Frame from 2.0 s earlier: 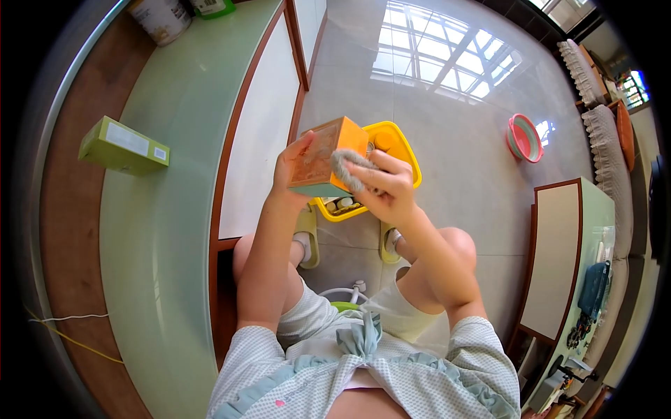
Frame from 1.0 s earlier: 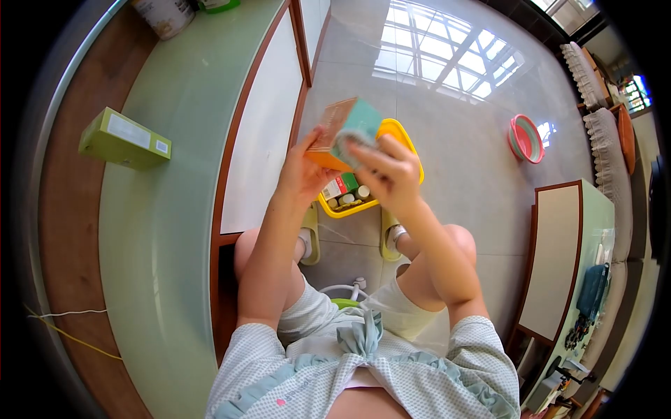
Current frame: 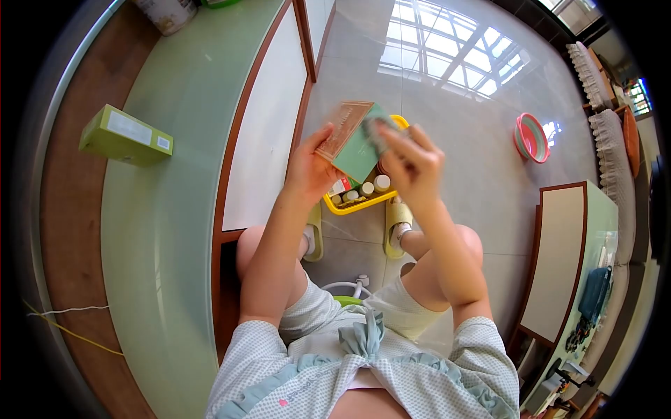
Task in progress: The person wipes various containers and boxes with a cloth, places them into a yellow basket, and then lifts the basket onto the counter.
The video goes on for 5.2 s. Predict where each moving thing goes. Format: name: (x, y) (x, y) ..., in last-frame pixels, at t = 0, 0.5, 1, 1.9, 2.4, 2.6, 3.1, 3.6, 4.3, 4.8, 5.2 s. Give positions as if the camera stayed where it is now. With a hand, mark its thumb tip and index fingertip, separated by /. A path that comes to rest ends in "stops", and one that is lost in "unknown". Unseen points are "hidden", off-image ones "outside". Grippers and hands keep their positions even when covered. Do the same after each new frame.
orange and teal box: (354, 140) (347, 130) (369, 142) (405, 145) (402, 152) (398, 157) (395, 150) (394, 151) (400, 146) (388, 154) (388, 154)
gray cleaning cloth: (379, 132) (406, 116) (417, 152) (434, 171) (415, 178) hidden hidden hidden (433, 163) (389, 165) (274, 196)
left hand: (324, 126)/(347, 122) (316, 119)/(337, 114) (371, 152)/(360, 115) (377, 160)/(373, 147) (396, 164)/(390, 153) (391, 163)/(380, 150) (391, 163)/(381, 147) (395, 166)/(380, 148) (382, 153)/(381, 133) (344, 183)/(343, 150) (199, 175)/(155, 141)
right hand: (383, 151)/(378, 129) (402, 122)/(401, 115) (398, 153)/(400, 121) (416, 145)/(428, 152) (405, 161)/(421, 157) (407, 164)/(414, 148) (409, 153)/(408, 135) (410, 154)/(405, 136) (422, 142)/(424, 144) (383, 143)/(376, 142) (243, 200)/(243, 188)

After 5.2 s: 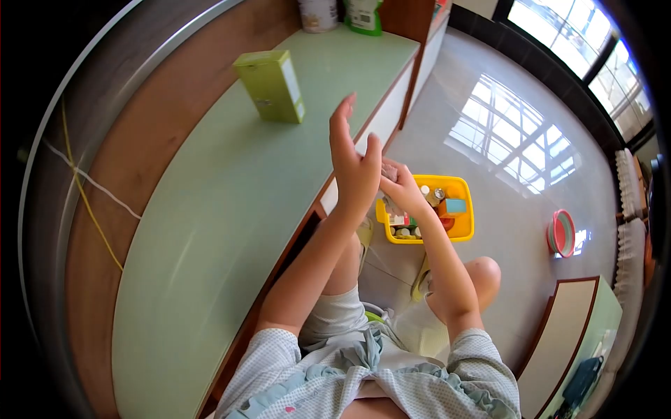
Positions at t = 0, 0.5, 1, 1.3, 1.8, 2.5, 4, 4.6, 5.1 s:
gray cleaning cloth: (390, 183) (314, 137) (302, 110) (329, 117) (443, 163) (475, 149) (442, 139) (417, 158) (412, 173)
green and white carton: (272, 87) (272, 87) (270, 86) (289, 90) (406, 133) (445, 158) (434, 172) (436, 161) (431, 163)
left hand: (370, 137)/(352, 99) (250, 120)/(224, 97) (261, 95)/(244, 77) (281, 100)/(254, 77) (410, 145)/(387, 119) (453, 162)/(443, 144) (424, 134)/(424, 139) (420, 133)/(419, 136) (426, 131)/(423, 137)
right hand: (369, 175)/(366, 169) (295, 129)/(308, 100) (284, 107)/(297, 86) (308, 112)/(315, 90) (427, 155)/(433, 133) (468, 156)/(474, 146) (441, 156)/(442, 134) (421, 171)/(414, 159) (422, 187)/(411, 175)

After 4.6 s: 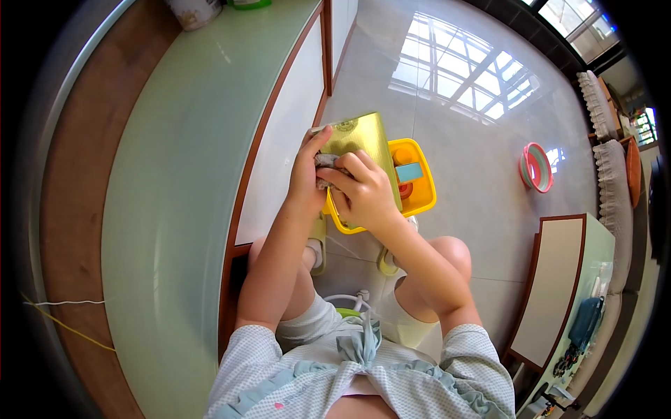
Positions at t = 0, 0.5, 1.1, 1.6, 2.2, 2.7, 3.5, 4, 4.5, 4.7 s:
gray cleaning cloth: (329, 166) (330, 185) (369, 153) (365, 160) (378, 153) (359, 168) (347, 181) (361, 197) (401, 140) (374, 170)
green and white carton: (362, 155) (356, 157) (359, 189) (363, 183) (360, 178) (347, 168) (345, 166) (329, 158) (363, 180) (349, 172)
left hand: (327, 127)/(328, 129) (336, 119)/(336, 126) (360, 132)/(357, 140) (364, 125)/(364, 136) (362, 118)/(359, 135) (329, 108)/(335, 126) (322, 107)/(327, 129) (291, 107)/(316, 116) (342, 116)/(355, 136) (320, 113)/(342, 130)
right hand: (340, 181)/(324, 171) (348, 197)/(328, 188) (381, 172)/(366, 151) (377, 182)/(361, 164) (391, 174)/(374, 157) (373, 188)/(355, 173) (362, 196)/(343, 185) (381, 211)/(358, 201) (403, 156)/(396, 133) (385, 184)/(372, 167)

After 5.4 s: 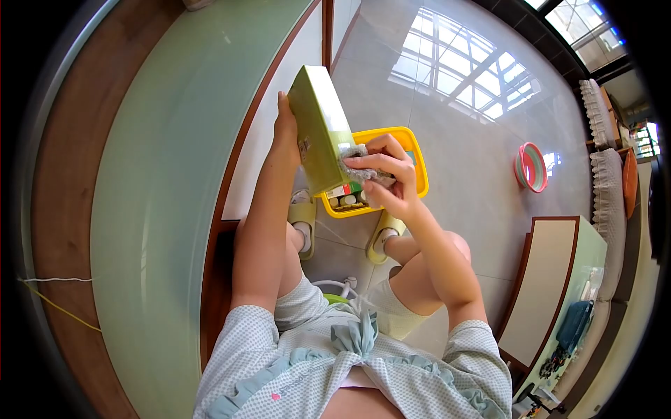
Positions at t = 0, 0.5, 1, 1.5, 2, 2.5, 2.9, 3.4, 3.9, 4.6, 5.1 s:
gray cleaning cloth: (358, 166) (346, 168) (363, 126) (354, 133) (386, 106) (412, 106) (353, 125) (367, 110) (369, 110) (317, 160) (369, 155)
green and white carton: (320, 131) (346, 111) (359, 130) (365, 136) (372, 145) (372, 144) (358, 133) (343, 127) (325, 113) (306, 100) (306, 99)
left hand: (280, 96)/(313, 101) (322, 91)/(351, 99) (331, 98)/(370, 103) (338, 106)/(377, 112) (358, 121)/(379, 126) (350, 120)/(377, 122) (324, 109)/(360, 108) (307, 101)/(350, 96) (276, 94)/(324, 79) (256, 99)/(294, 74) (257, 95)/(290, 71)
right hand: (360, 192)/(353, 165) (352, 181)/(337, 163) (361, 142)/(356, 125) (363, 139)/(361, 124) (391, 118)/(395, 100) (415, 108)/(415, 98) (362, 134)/(362, 119) (369, 121)/(369, 106) (367, 118)/(366, 103) (327, 169)/(316, 154) (374, 118)/(354, 121)

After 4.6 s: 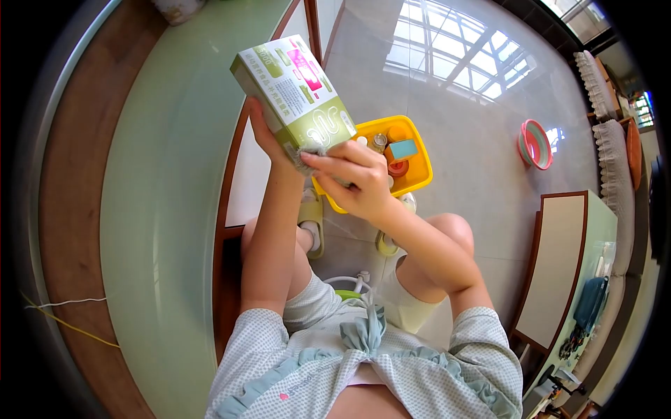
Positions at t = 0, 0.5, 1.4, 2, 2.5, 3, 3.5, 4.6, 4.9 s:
gray cleaning cloth: (310, 158) (365, 147) (354, 138) (386, 104) (420, 104) (370, 128) (331, 141) (443, 156) (449, 165)
green and white carton: (295, 100) (296, 99) (321, 95) (360, 131) (367, 142) (343, 117) (344, 115) (400, 137) (414, 144)
left hand: (244, 105)/(280, 75) (245, 101)/(276, 72) (303, 87)/(300, 80) (349, 110)/(345, 103) (363, 119)/(354, 110) (326, 107)/(349, 110) (327, 114)/(343, 114) (394, 137)/(384, 121) (405, 155)/(396, 132)
right hand: (322, 167)/(309, 153) (367, 109)/(347, 115) (354, 143)/(345, 126) (387, 112)/(382, 96) (412, 96)/(414, 82) (367, 120)/(363, 99) (342, 154)/(338, 148) (433, 126)/(434, 113) (432, 144)/(432, 131)

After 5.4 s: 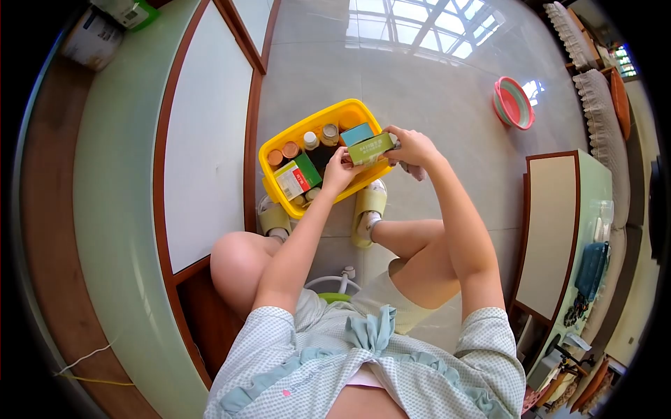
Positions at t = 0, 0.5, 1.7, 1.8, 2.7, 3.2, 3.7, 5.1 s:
gray cleaning cloth: (409, 164) (403, 168) hidden hidden hidden hidden (413, 159) (411, 151)
green and white carton: (371, 150) (374, 158) (371, 156) (372, 157) (363, 167) (371, 161) (373, 157) (367, 148)
small bottle with white cap: hidden hidden (345, 174) (343, 171) (335, 165) (339, 161) (341, 168) (346, 171)
left hand: (366, 165)/(355, 153) (363, 176)/(357, 159) (341, 181)/(348, 171) (338, 176)/(344, 167) (333, 173)/(336, 160) (341, 169)/(340, 155) (345, 179)/(342, 162) (338, 157)/(335, 136)
right hand: (385, 157)/(386, 135) (394, 159)/(389, 144) (397, 152)/(391, 143) (396, 152)/(389, 144) (383, 166)/(376, 154) (395, 154)/(385, 145) (404, 151)/(389, 144) (403, 150)/(396, 136)

